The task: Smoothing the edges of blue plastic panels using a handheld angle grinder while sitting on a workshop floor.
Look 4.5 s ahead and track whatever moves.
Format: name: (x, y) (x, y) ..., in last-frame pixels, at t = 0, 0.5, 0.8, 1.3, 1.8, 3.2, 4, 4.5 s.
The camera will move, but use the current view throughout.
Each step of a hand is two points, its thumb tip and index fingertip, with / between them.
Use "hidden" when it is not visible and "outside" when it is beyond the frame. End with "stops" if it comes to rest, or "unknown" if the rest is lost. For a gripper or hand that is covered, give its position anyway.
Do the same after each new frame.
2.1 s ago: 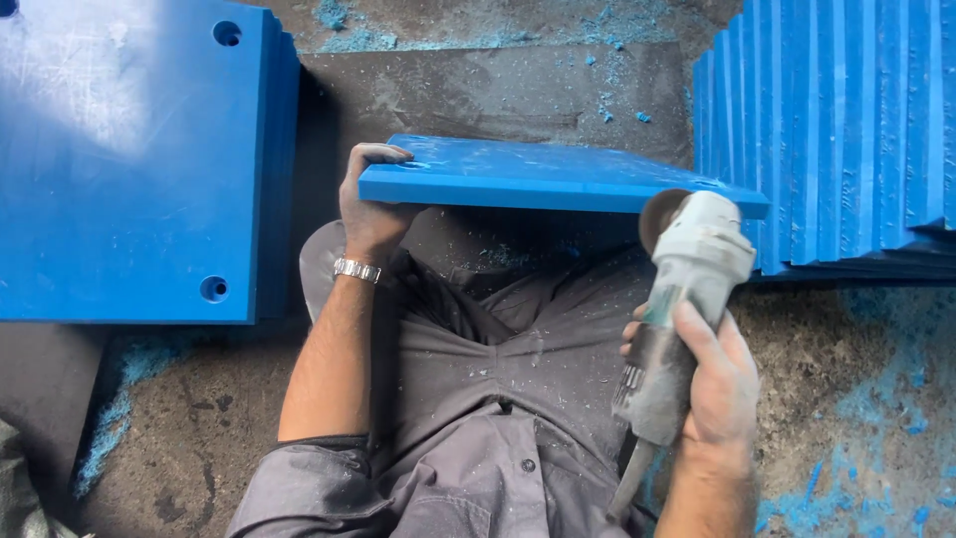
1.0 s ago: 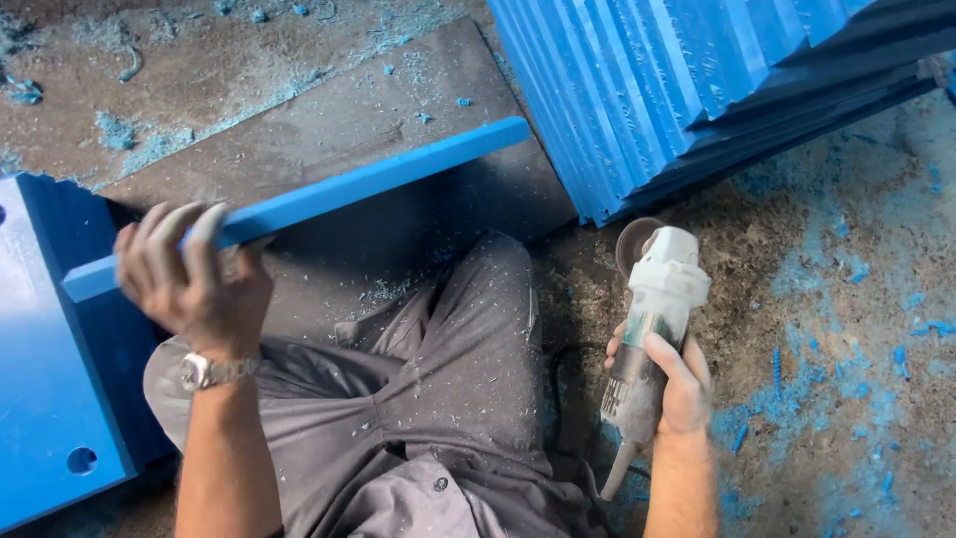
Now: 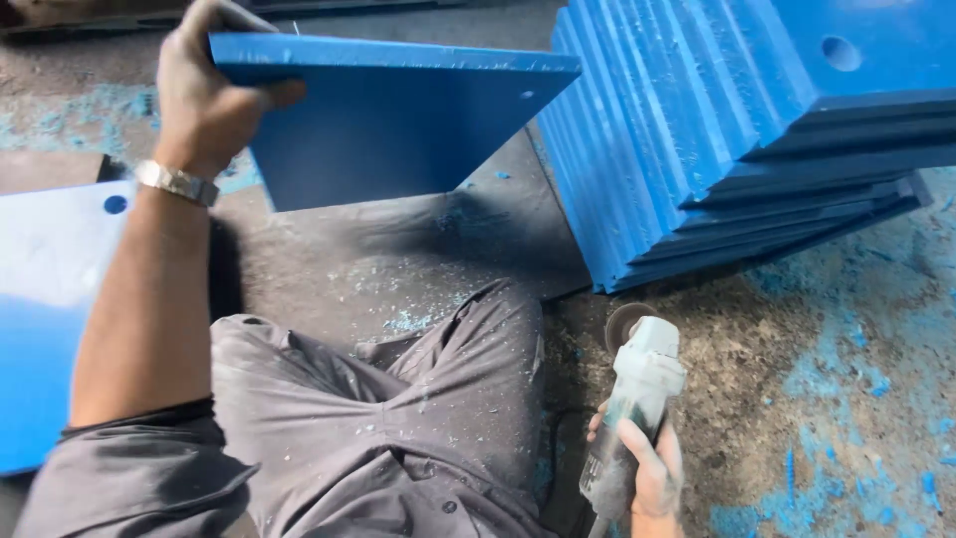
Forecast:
white and green angle grinder: (632, 403) (563, 330) (574, 277) (577, 269) (569, 272) (523, 275) (348, 305) (349, 308)
blue plastic panel with corner holes: (388, 112) (369, 199) (370, 218) (374, 217) (368, 219) (357, 215) (341, 209) (308, 217)
left hand: (305, 94)/(275, 54) (281, 252)/(240, 218) (284, 265)/(251, 237) (279, 263)/(247, 240) (278, 261)/(245, 239) (277, 260)/(240, 236) (263, 256)/(226, 237) (252, 261)/(219, 247)
right hand: (623, 421)/(614, 397) (541, 361)/(552, 326) (548, 303)/(570, 266) (548, 299)/(574, 263) (538, 305)/(564, 267) (489, 307)/(522, 269) (322, 357)/(361, 294) (316, 358)/(358, 301)

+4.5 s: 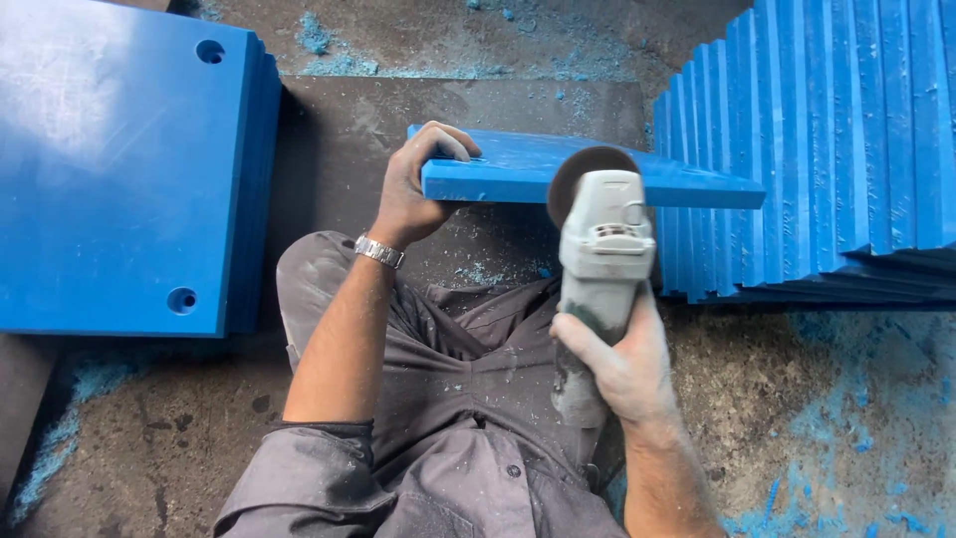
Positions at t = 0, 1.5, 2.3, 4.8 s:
white and green angle grinder: (599, 276) (500, 284) (502, 328) (741, 408)
left hand: (482, 188)/(461, 164) (483, 195)/(460, 170) (489, 208)/(467, 186) unknown
right hand: (563, 317)/(595, 269) (468, 338)/(500, 276) (491, 360)/(496, 311) (715, 424)/(768, 421)

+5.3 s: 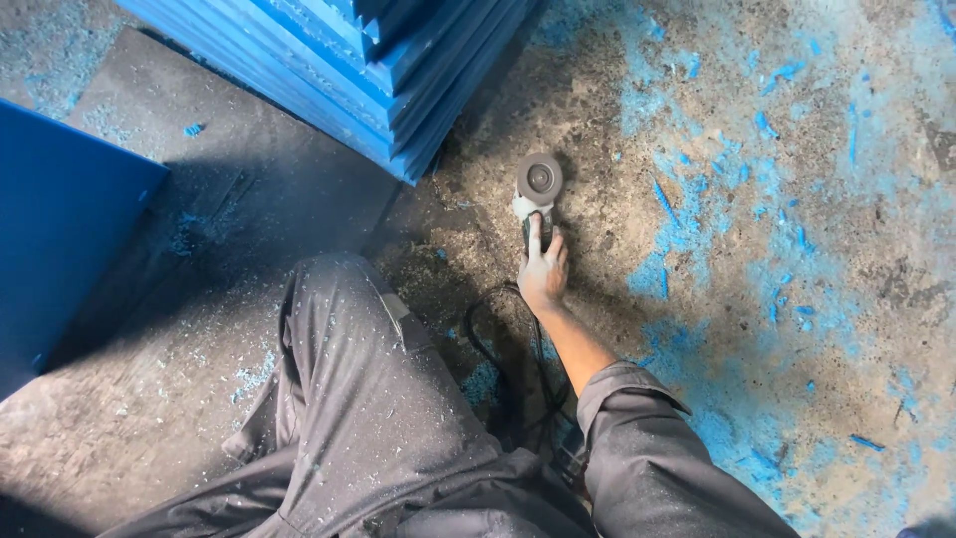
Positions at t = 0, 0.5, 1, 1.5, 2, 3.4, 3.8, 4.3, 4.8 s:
white and green angle grinder: (536, 212) (533, 240) stops
blue plastic panel with corner holes: hidden (108, 369) (158, 395) outside outside outside outside outside outside
right hand: (522, 257)/(539, 213) (449, 284)/(457, 266) (291, 345)/(285, 341) (268, 451)/(250, 441) outside outside outside outside outside

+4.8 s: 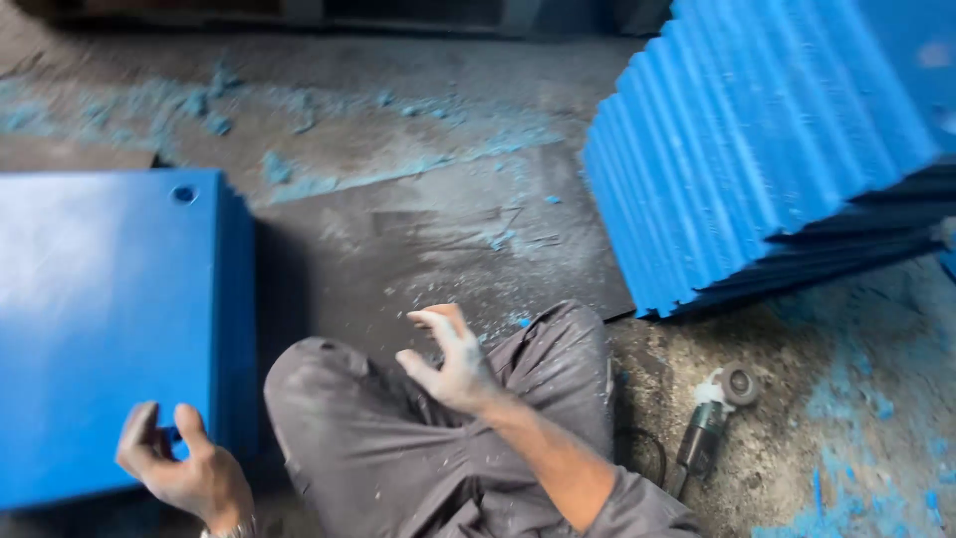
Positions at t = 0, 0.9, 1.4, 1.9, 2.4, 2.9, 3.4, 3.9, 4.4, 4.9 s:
blue plastic panel with corner holes: (919, 60) outside outside outside (886, 426) (513, 263) (500, 257) (508, 244) (526, 232) (489, 254)
left hand: (187, 416)/(156, 417) (532, 368)/(525, 359) (595, 265)/(590, 266) (680, 45)/(765, 47) (397, 228)/(424, 218) (274, 268)/(305, 266) (369, 240)/(351, 231) (572, 251)/(544, 216) (554, 239)/(538, 206) (555, 252)/(527, 219)
right hand: (405, 358)/(416, 317) (837, 158)/(911, 123) outside unknown

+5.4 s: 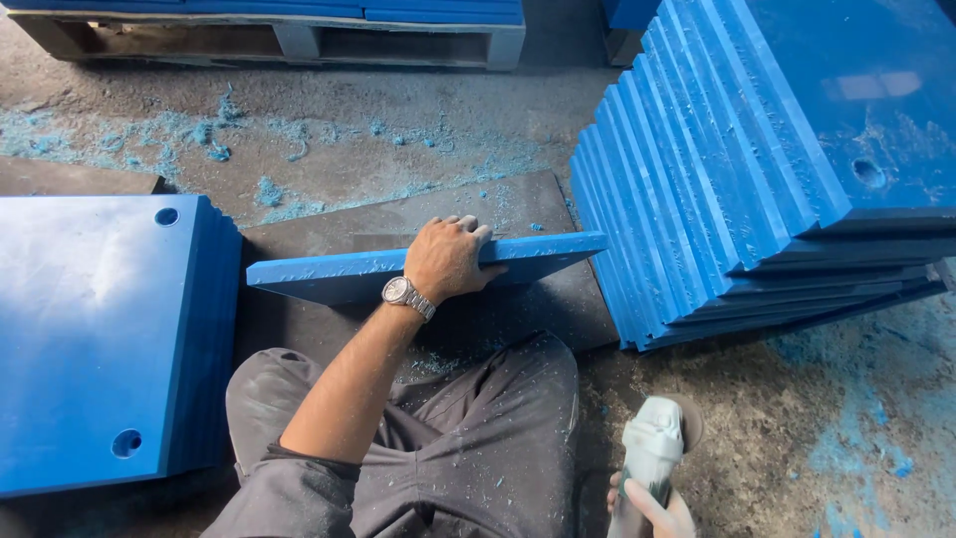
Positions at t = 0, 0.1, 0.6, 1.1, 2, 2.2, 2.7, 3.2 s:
white and green angle grinder: (650, 471) (660, 458) (626, 433) (639, 349) (623, 322) (570, 323) (623, 328) (545, 326)
left hand: (503, 275)/(482, 242) (500, 273)/(483, 240) (373, 287)/(336, 255) (374, 285)/(329, 266) stops
right hand: (633, 483)/(626, 470) (649, 473)/(637, 449) (620, 434)/(603, 424) (622, 362)/(619, 353) (605, 335)/(607, 321) (550, 349)/(560, 334) (611, 339)/(607, 334) (530, 356)/(535, 340)

